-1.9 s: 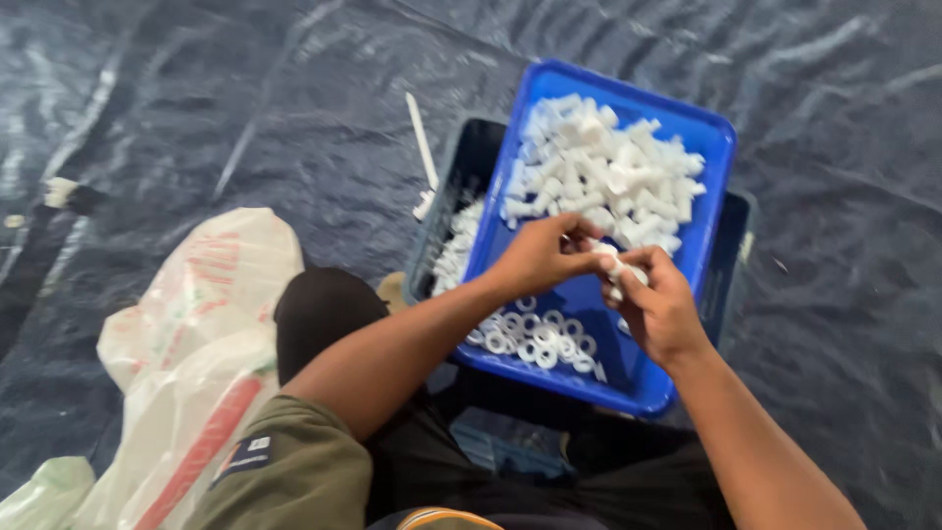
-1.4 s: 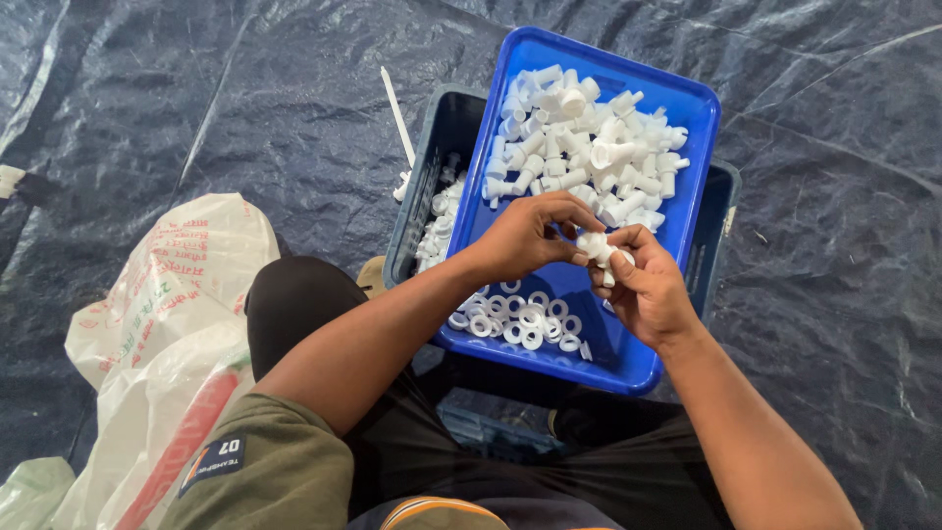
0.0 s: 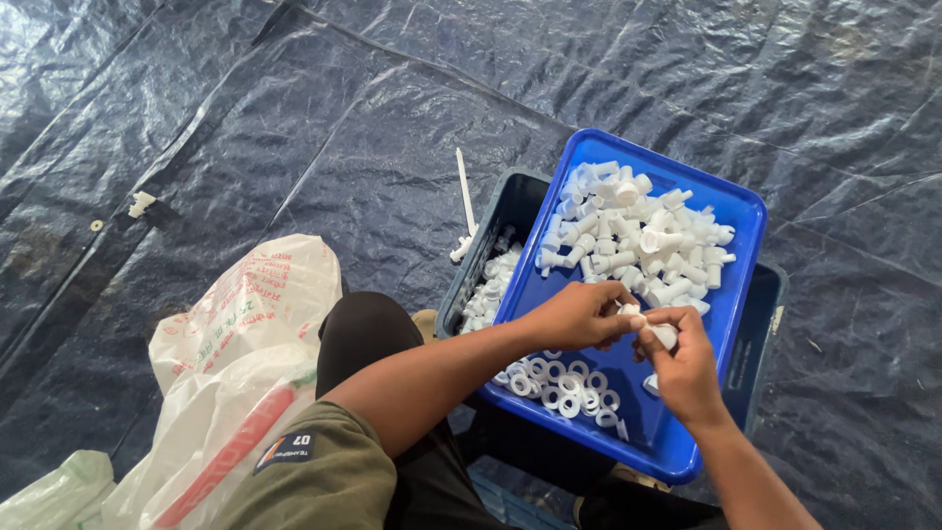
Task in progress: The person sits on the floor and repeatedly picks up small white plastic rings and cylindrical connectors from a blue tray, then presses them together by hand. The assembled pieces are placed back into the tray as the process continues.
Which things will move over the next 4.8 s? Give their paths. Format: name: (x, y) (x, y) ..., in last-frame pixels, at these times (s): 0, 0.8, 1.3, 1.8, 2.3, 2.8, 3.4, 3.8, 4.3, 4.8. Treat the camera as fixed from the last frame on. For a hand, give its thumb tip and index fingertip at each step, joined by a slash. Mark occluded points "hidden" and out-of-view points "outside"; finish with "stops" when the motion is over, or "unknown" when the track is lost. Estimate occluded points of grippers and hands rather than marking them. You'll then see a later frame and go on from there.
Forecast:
white plastic connector: (655, 330) (652, 332) (638, 341) (639, 308) (601, 258) hidden hidden hidden hidden hidden
white plastic ring: (630, 314) (632, 320) (622, 327) (622, 297) (592, 246) hidden hidden hidden hidden hidden
white plastic connector: (652, 384) (652, 384) (652, 384) (652, 384) (652, 384) (652, 384) (650, 345) (633, 332) stops
white plastic ring: hidden hidden hidden hidden hidden hidden hidden (577, 319) (616, 308) (614, 318)
left hand: (639, 323)/(631, 310) (635, 325)/(625, 316) (621, 343)/(629, 325) (627, 321)/(633, 289) (596, 268)/(590, 243) (493, 236)/(490, 231) (560, 331)/(562, 334) (574, 323)/(577, 311) (612, 311)/(620, 305) (617, 326)/(618, 312)
right hand: (642, 332)/(648, 323) (646, 328)/(645, 321) (655, 328)/(645, 325) (664, 316)/(644, 309) (634, 322)/(634, 316) (651, 346)/(656, 328) (630, 387)/(633, 353) (631, 349)/(628, 318) (625, 339)/(634, 312) (618, 340)/(625, 321)

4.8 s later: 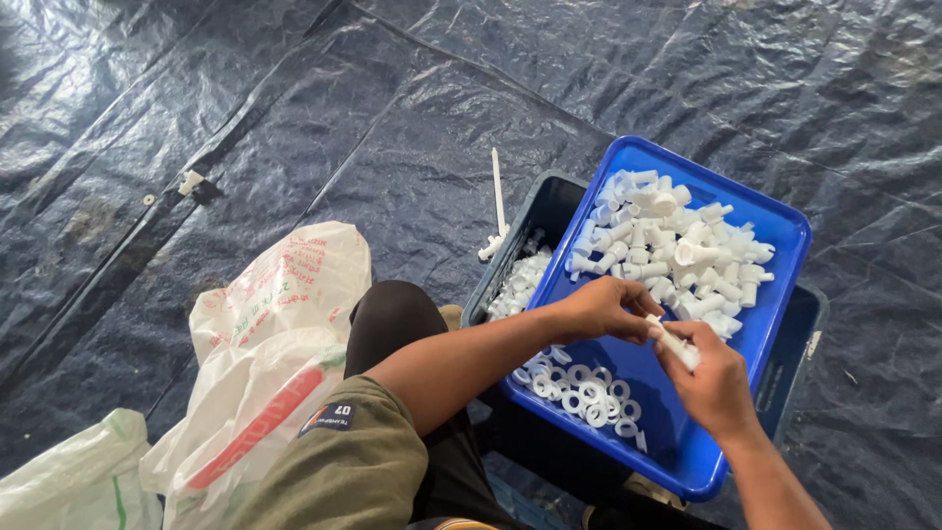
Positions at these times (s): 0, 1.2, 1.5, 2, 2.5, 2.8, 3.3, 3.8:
white plastic connector: (676, 344) (682, 350) (681, 344) (678, 343) (678, 347) (677, 341) (671, 331) (653, 315)
white plastic ring: (653, 324) (664, 333) (662, 326) (658, 325) (660, 329) (656, 327) (657, 313) (644, 301)
left hand: (657, 332)/(658, 319) (648, 326)/(674, 323) (668, 311)/(658, 314) (669, 307)/(665, 306) (663, 323)/(655, 331) (653, 340)/(668, 324) (652, 315)/(651, 309) (623, 304)/(625, 299)
right hand: (658, 346)/(667, 327) (678, 339)/(675, 334) (669, 340)/(669, 335) (664, 344)/(664, 334) (661, 348)/(675, 334) (666, 353)/(677, 332) (674, 345)/(692, 325) (685, 341)/(698, 323)

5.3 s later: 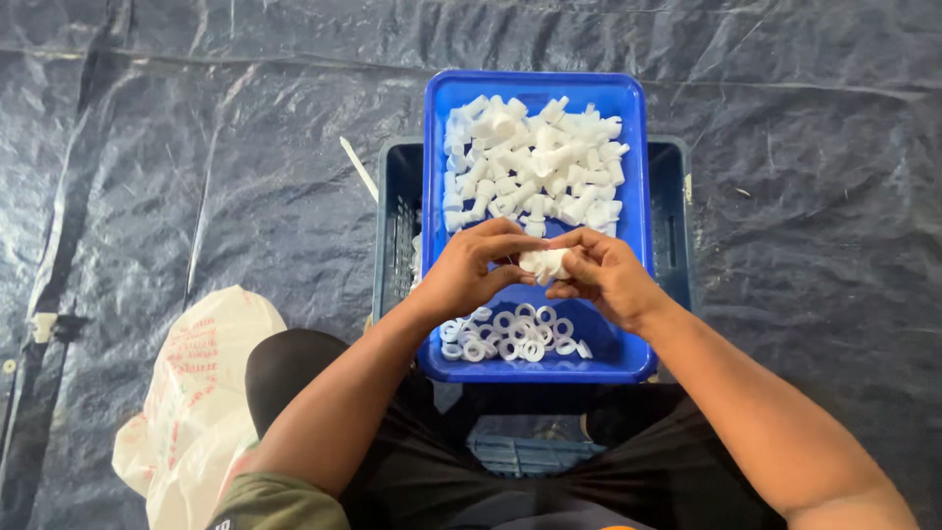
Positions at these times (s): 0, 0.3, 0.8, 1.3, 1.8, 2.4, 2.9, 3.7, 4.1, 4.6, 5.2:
white plastic connector: (548, 265) (553, 266) (550, 241) (557, 250) (560, 239) (559, 255) (561, 263) hidden hidden hidden hidden
white plastic ring: (528, 262) (531, 261) (524, 235) (533, 245) (538, 233) (537, 247) (538, 256) hidden hidden hidden hidden
white plastic connector: hidden hidden hidden hidden hidden hidden hidden (532, 208) (532, 208) (541, 213) (541, 246)
left hand: (529, 281)/(545, 245) (531, 279)/(554, 243) (530, 238)/(533, 237) (537, 247)/(536, 230) (545, 255)/(536, 222) (540, 271)/(548, 230) (542, 277)/(550, 239) (395, 220)/(389, 209) (445, 221)/(439, 204) (488, 281)/(494, 281) (495, 236)/(508, 224)
right hand: (567, 252)/(552, 248) (569, 236)/(552, 263) (558, 258)/(562, 235) (558, 261)/(560, 239) (563, 260)/(564, 235) (575, 231)/(556, 252) (575, 232)/(554, 264) (565, 253)/(570, 245) (551, 248)/(537, 214) (539, 258)/(541, 231) (548, 270)/(546, 236)

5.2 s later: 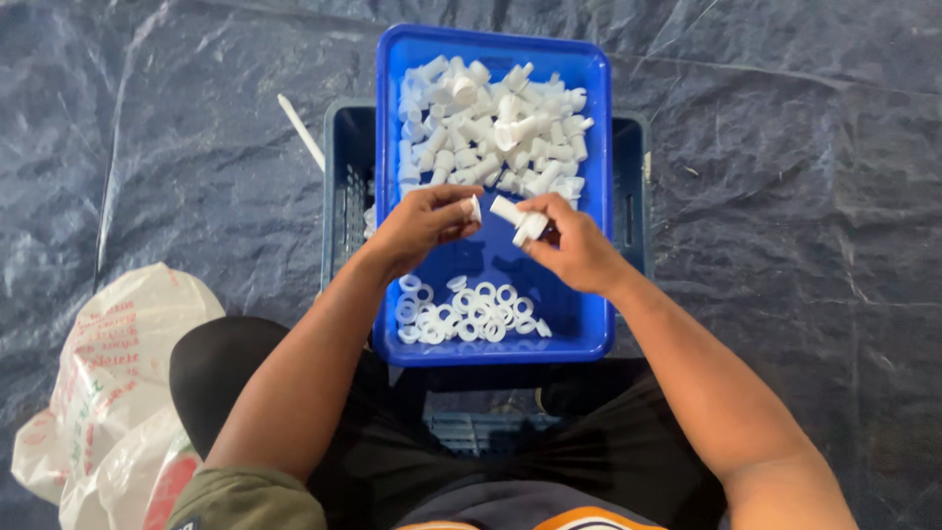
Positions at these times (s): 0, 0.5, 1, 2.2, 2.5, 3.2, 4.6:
white plastic connector: (520, 219) (547, 226) (534, 214) (544, 209) (546, 209) (535, 203) (528, 205)
white plastic ring: (474, 209) (516, 216) (510, 211) (519, 194) (520, 196) (511, 192) (515, 200)
left hand: (472, 205)/(484, 194) (520, 215)/(526, 211) (519, 201)/(506, 222) (492, 202)/(532, 168) (520, 185)/(525, 163) (506, 184)/(511, 181) (513, 194)/(510, 195)
right hand: (524, 245)/(524, 210) (565, 247)/(554, 223) (548, 237)/(539, 215) (548, 210)/(544, 199) (536, 215)/(539, 199) (536, 215)/(541, 198) (541, 203)/(550, 194)

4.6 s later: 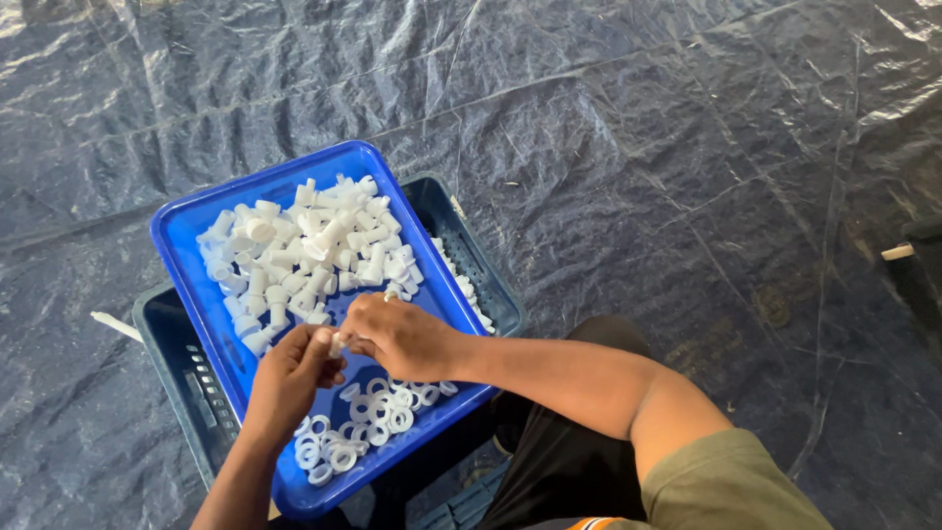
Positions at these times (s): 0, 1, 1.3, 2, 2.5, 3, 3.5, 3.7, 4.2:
white plastic connector: (347, 342) (365, 324) (363, 326) (366, 323) (359, 328) (357, 325) (360, 330) (371, 340) (350, 335)
white plastic ring: (334, 344) (348, 336) (343, 327) (346, 328) (342, 337) (340, 335) (343, 341) (354, 345) (329, 337)
left hand: (335, 336)/(338, 335) (342, 336)/(340, 331) (360, 357)/(343, 319) (333, 331)/(339, 313) (336, 326)/(344, 331) (332, 333)/(334, 319) (331, 340)/(337, 333) (355, 365)/(344, 337) (337, 353)/(320, 329)
right hand: (349, 340)/(354, 327) (374, 332)/(373, 314) (374, 308)/(376, 305) (380, 329)/(371, 310) (368, 342)/(360, 316) (370, 333)/(366, 314) (377, 330)/(370, 314) (368, 306)/(362, 316) (361, 314)/(355, 315)

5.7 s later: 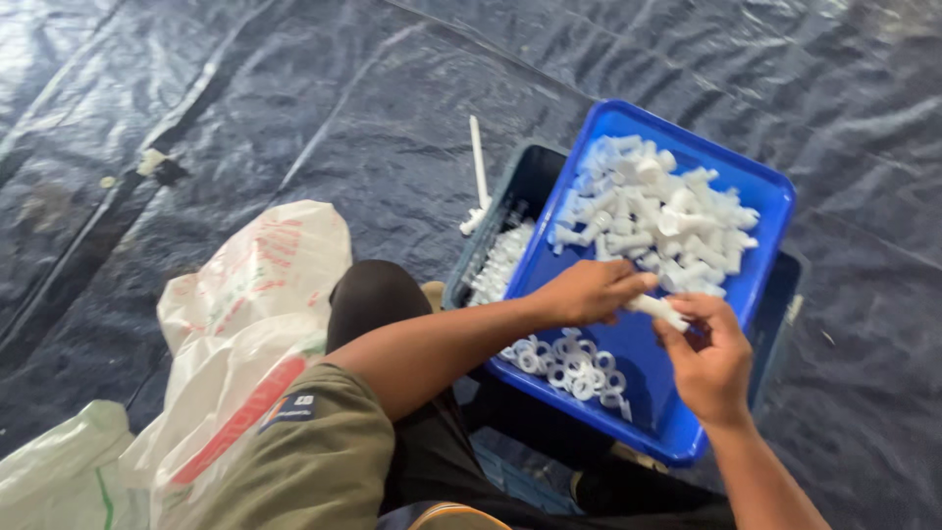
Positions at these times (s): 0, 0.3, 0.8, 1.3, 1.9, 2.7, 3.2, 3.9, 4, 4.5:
white plastic connector: (659, 309) (670, 310) (679, 302) (672, 300) hidden hidden hidden hidden hidden hidden
white plastic ring: (636, 299) (651, 297) (658, 290) (650, 290) hidden hidden hidden hidden hidden hidden
white plastic connector: hidden hidden hidden hidden (666, 294) (612, 297) (641, 283) (648, 290) stops
white plastic ring: hidden hidden hidden hidden hidden hidden (609, 275) (624, 279) (623, 280) (633, 282)
left hand: (656, 286)/(637, 301) (661, 307)/(651, 293) (658, 315)/(675, 274) (661, 275)/(642, 291) (493, 220)/(491, 218) (576, 317)/(580, 319) (605, 277)/(619, 272) (621, 291)/(639, 269) (624, 289)/(639, 268) (628, 271)/(629, 284)
right hand: (665, 321)/(680, 306) (678, 315)/(686, 306) (691, 308)/(692, 296) (657, 311)/(682, 301) (626, 333)/(626, 297) (625, 301)/(617, 282) (639, 297)/(642, 278) (649, 310)/(663, 284) (654, 311)/(662, 284) (670, 309)/(670, 285)

